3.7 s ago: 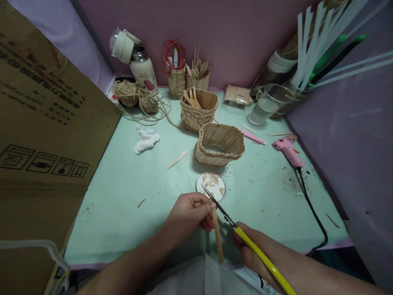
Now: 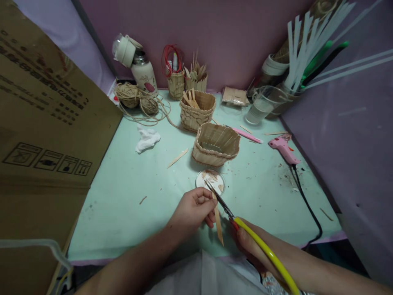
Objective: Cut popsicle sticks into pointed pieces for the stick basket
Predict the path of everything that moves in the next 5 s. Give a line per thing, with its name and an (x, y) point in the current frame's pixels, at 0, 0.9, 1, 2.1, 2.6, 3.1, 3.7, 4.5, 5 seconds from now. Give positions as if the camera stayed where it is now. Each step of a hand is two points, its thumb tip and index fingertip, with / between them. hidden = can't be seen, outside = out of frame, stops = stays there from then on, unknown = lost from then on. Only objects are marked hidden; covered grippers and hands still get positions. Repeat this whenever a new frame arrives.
scissors with yellow and red handles: (234, 219) (232, 219) (232, 220) (232, 219) (233, 218) (302, 186) (282, 135) (262, 142) (256, 142)
wooden popsicle stick: (218, 219) (219, 221) (219, 222) (219, 224) (218, 224) (197, 191) (174, 157) stops
wooden popsicle stick: hidden hidden hidden hidden hidden hidden hidden (189, 100) (195, 74)
left hand: (221, 200)/(215, 203) (216, 204)/(215, 205) (216, 203)/(215, 205) (219, 208)/(217, 211) (218, 207)/(216, 210) (203, 180)/(202, 181) (175, 152)/(177, 145) (183, 92)/(181, 99) (172, 60)/(173, 65)
right hand: (233, 226)/(232, 245) (225, 225)/(232, 246) (224, 227)/(232, 246) (224, 224)/(233, 246) (228, 221)/(236, 244) (348, 201)/(280, 202) (280, 134)/(264, 148) (260, 140)/(248, 155) (253, 141)/(244, 156)

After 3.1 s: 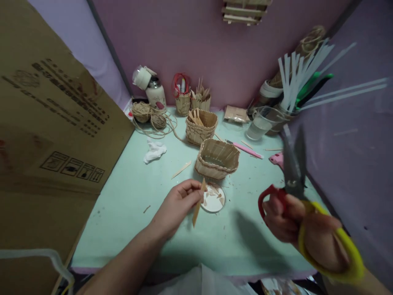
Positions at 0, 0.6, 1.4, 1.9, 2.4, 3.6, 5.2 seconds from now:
scissors with yellow and red handles: (296, 201) (278, 152) (261, 158) (255, 158) (257, 157) (265, 155) (304, 184)
popsicle stick basket with scalloped rim: (217, 159) (217, 159) (217, 159) (217, 159) (217, 159) (238, 150) (236, 151)
wooden popsicle stick: (199, 202) (179, 168) stops
wooden popsicle stick: hidden hidden (194, 118) (200, 99) hidden (224, 169) (212, 218)
left hand: (205, 191)/(204, 192) (180, 163)/(182, 157) (190, 111)/(188, 117) (182, 89)/(182, 92) unknown
right hand: (332, 215)/(278, 217) (276, 151)/(263, 164) (258, 156)/(248, 169) (252, 156)/(245, 170) (252, 157)/(247, 170) (242, 165)/(252, 153) (268, 195)/(271, 187)

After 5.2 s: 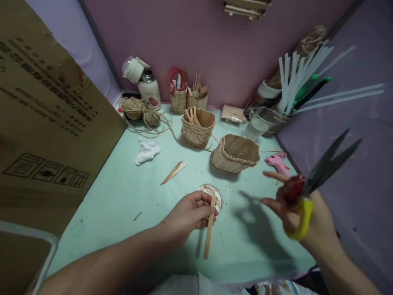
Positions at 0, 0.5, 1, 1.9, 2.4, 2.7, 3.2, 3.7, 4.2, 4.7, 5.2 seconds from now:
scissors with yellow and red handles: (305, 191) (285, 181) (270, 173) (256, 242) (239, 249) (235, 246) (234, 242) (233, 242) (233, 242) (256, 228) (272, 222)
wooden popsicle stick: (209, 227) (208, 230) (208, 230) (214, 240) (215, 243) (216, 243) (216, 244) (216, 245) (217, 246) (222, 222) (230, 234)
left hand: (218, 210)/(214, 206) (215, 214)/(214, 208) (215, 214)/(214, 209) (223, 216)/(214, 216) (221, 219)/(212, 220) (221, 220)/(212, 220) (223, 219)/(213, 222) (221, 220)/(214, 226) (222, 222)/(214, 224) (216, 211)/(205, 208) (220, 237)/(218, 227)

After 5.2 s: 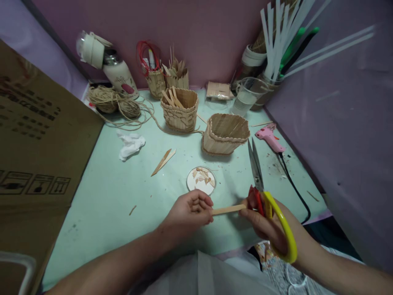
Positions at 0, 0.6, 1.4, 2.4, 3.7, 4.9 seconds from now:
scissors with yellow and red handles: (262, 192) (233, 199) (225, 214) hidden (264, 185) hidden
wooden popsicle stick: (223, 211) (207, 208) (210, 214) (212, 218) (171, 177) (163, 163)
left hand: (214, 215)/(212, 207) (215, 194)/(210, 200) (215, 196)/(208, 201) (214, 200)/(209, 206) (177, 164)/(179, 164) (158, 118)/(159, 116)
right hand: (239, 209)/(247, 212) (223, 212)/(235, 219) (222, 226)/(230, 238) unknown

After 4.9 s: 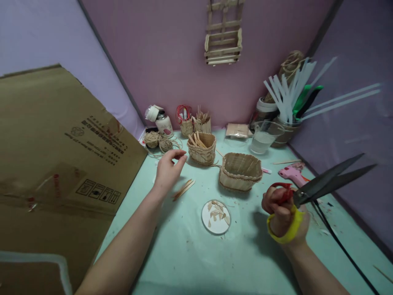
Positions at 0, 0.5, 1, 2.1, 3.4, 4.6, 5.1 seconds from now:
scissors with yellow and red handles: hidden (285, 202) (279, 204) (248, 235) (238, 252) hidden (240, 255)
wooden popsicle stick: hidden (194, 142) (184, 138) (224, 231) (223, 251) (225, 257) (226, 260)
left hand: (185, 155)/(186, 153) (191, 141)/(191, 144) (172, 124)/(165, 122) (226, 218)/(222, 218) (226, 228)/(220, 232) (226, 229)/(221, 237) (225, 231)/(221, 239)

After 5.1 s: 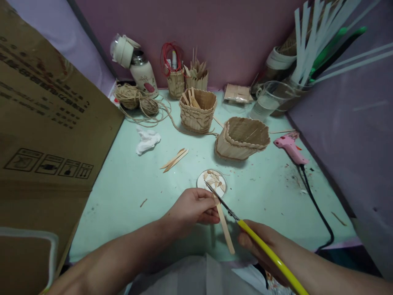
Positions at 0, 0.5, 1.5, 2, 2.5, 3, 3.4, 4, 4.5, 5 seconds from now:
scissors with yellow and red handles: (238, 220) (238, 221) (245, 211) (277, 196) (255, 201) (244, 218) (239, 219) stops
wooden popsicle stick: (225, 226) (226, 231) (224, 221) (234, 204) (226, 228) (217, 207) (218, 214) (220, 218) (220, 218) (222, 221)
left hand: (224, 200)/(219, 207) (226, 205)/(220, 212) (224, 201)/(217, 204) (225, 205)/(213, 201) (235, 222)/(233, 227) (224, 192)/(215, 195) (223, 196)/(216, 199) (225, 197)/(218, 200) (223, 197)/(217, 200) (224, 198)/(219, 203)
right hand: (228, 234)/(241, 246) (228, 230)/(241, 248) (233, 226)/(247, 236) (250, 204)/(253, 207) (235, 211)/(246, 211) (243, 232)/(246, 244) (237, 234)/(242, 248) (235, 228)/(242, 248) (236, 227)/(241, 251) (228, 227)/(240, 246)

